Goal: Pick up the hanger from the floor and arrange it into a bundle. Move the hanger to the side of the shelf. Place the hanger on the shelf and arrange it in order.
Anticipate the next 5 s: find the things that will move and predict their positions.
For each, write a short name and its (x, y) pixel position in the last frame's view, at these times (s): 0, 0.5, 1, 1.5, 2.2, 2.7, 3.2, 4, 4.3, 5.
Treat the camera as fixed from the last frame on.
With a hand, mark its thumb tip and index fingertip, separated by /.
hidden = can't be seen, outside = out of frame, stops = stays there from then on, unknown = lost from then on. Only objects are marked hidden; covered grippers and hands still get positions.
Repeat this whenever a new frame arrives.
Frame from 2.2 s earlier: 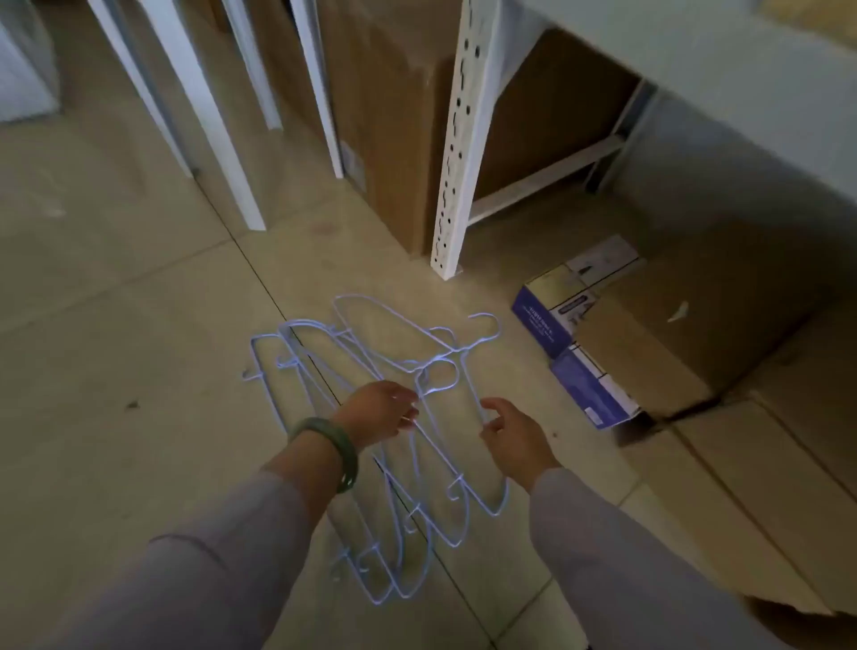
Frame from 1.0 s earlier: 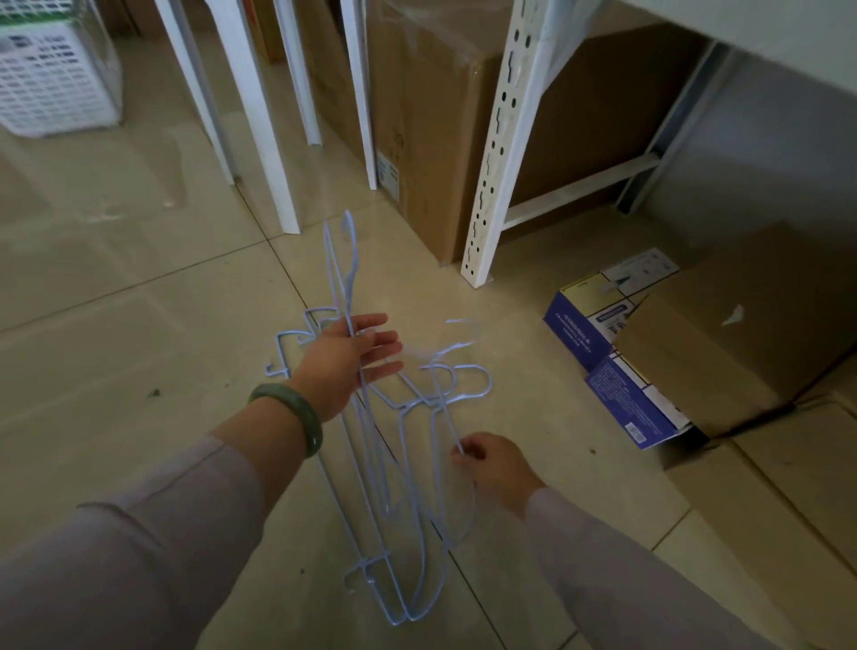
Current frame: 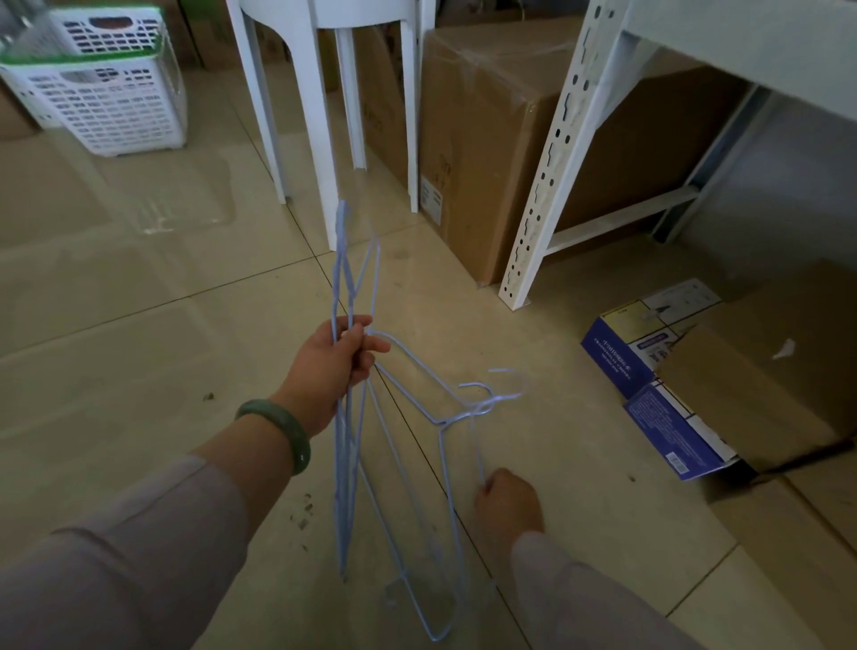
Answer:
bundle of light blue hangers: (348, 389) (369, 386) (342, 386) (359, 392) (556, 40) hidden hidden hidden hidden hidden
light blue wire hanger: (435, 449) (388, 379) hidden hidden hidden hidden hidden hidden hidden hidden
light blue wire hanger: (408, 476) (408, 476) (422, 470) (401, 370) hidden hidden hidden hidden hidden hidden
left hand: (357, 324)/(373, 323) (379, 319)/(390, 312) (348, 319)/(357, 320) (372, 330)/(378, 328) outside unknown
right hand: (482, 481)/(487, 487) (385, 400)/(387, 396) (453, 511)/(467, 509) (406, 400)/(393, 390) outside unknown

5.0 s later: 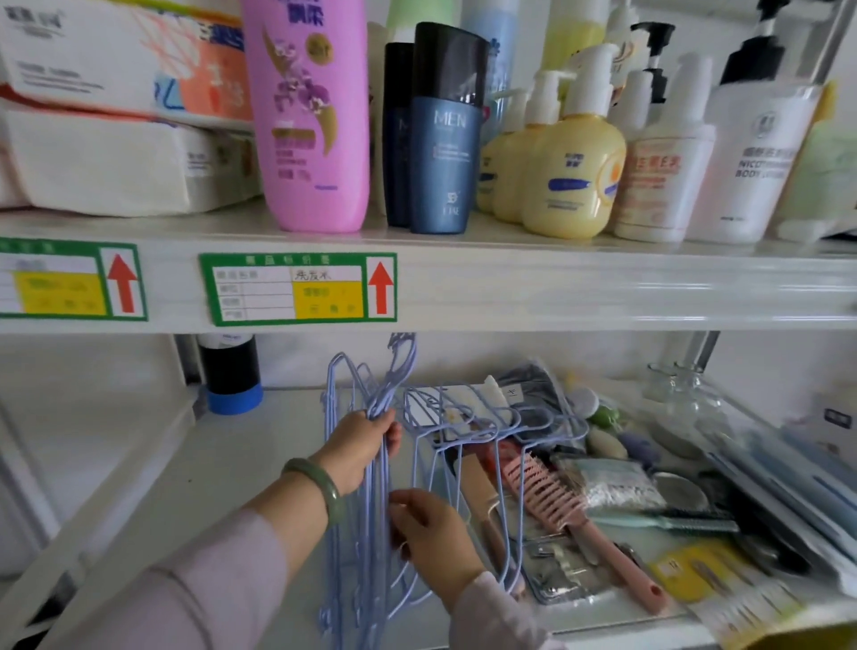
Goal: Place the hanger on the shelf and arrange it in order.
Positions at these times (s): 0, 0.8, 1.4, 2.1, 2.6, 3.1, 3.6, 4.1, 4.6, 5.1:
bundle of light blue hangers: (362, 489) (347, 491) (347, 494) (363, 496) (364, 491) (394, 492) (385, 489) (388, 492) stops
light blue wire hanger: hidden hidden (417, 488) (438, 483) (433, 479) hidden hidden hidden hidden hidden
light blue wire hanger: hidden hidden hidden (477, 484) (477, 484) (464, 483) (445, 466) hidden hidden hidden
light blue wire hanger: (495, 482) (495, 482) (495, 482) (495, 482) (495, 482) (495, 482) (495, 482) (495, 482) (481, 486) (409, 499)
left hand: (391, 412)/(400, 430) (363, 411)/(370, 420) (371, 422)/(377, 432) (379, 424)/(384, 432) (389, 426)/(393, 432) (409, 430)/(414, 434) (415, 427)/(418, 433) (410, 431)/(411, 434) (417, 433)/(418, 441) (416, 440)/(417, 443)
right hand: (398, 514)/(387, 512) (379, 513)/(395, 529) (424, 526)/(430, 535) (436, 511)/(443, 510) (437, 517)/(443, 533) (461, 508)/(461, 511) (463, 496)/(454, 479) (492, 509)/(502, 482) (501, 471)/(496, 474) (412, 497)/(405, 497)

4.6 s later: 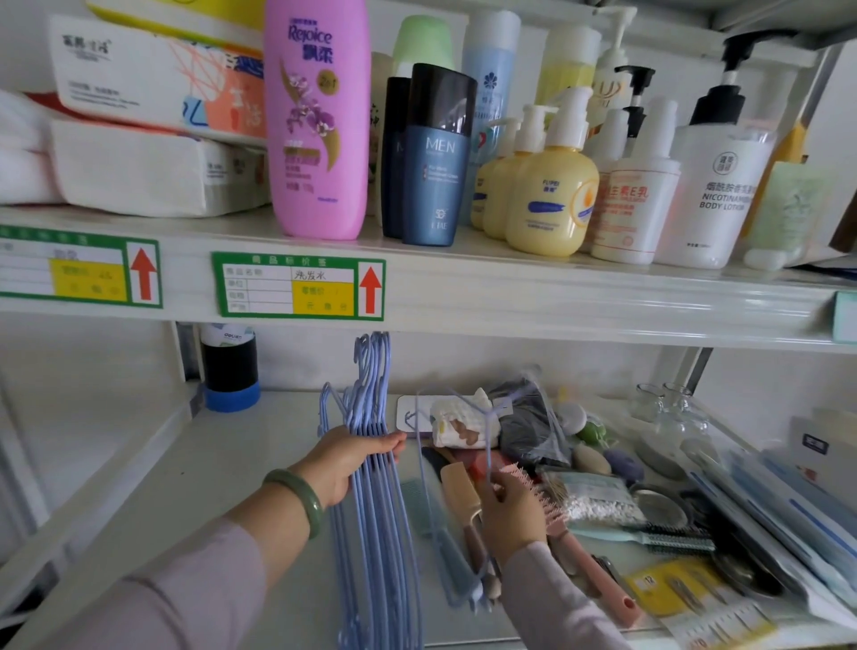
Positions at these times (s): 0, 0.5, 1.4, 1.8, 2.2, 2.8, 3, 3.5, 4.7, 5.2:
bundle of light blue hangers: (375, 496) (369, 496) (360, 500) (355, 498) (351, 493) (338, 480) (338, 479) (343, 483) (339, 482) (316, 482)
light blue wire hanger: (462, 489) (392, 495) hidden hidden hidden hidden hidden hidden hidden hidden
left hand: (404, 435)/(405, 443) (402, 441)/(403, 444) (396, 460)/(397, 460) (384, 456)/(394, 457) (379, 444)/(384, 444) (358, 392)/(366, 394) (361, 396)/(369, 396) (362, 406)/(368, 405) (335, 467)/(349, 478) (281, 478)/(287, 480)
right hand: (483, 477)/(479, 480) (394, 495)/(389, 495) (328, 411)/(323, 393) (313, 400)/(310, 387) (308, 391)/(316, 373) (311, 488)/(301, 493) (309, 494)/(305, 496) (310, 494)/(321, 486) (322, 455)/(318, 452) (324, 475)/(332, 481)

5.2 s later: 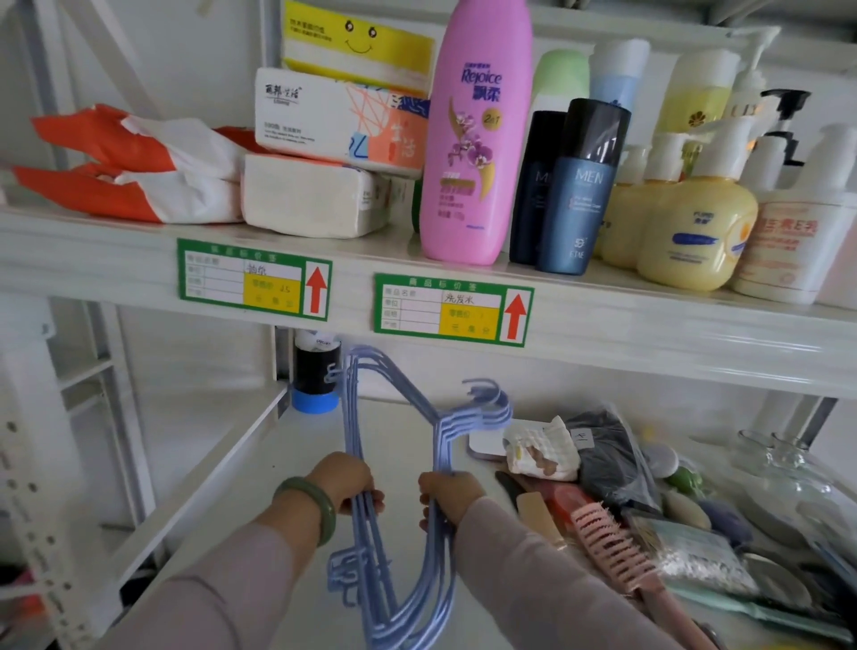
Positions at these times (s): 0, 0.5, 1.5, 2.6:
bundle of light blue hangers: (402, 493) (388, 488) (386, 501) (385, 516)
left hand: (367, 485)/(374, 487) (351, 492)/(341, 482) (366, 493)/(347, 484) (350, 501)/(346, 514)
right hand: (411, 487)/(419, 495) (408, 516)/(424, 511) (399, 517)/(413, 520) (377, 550)/(397, 532)

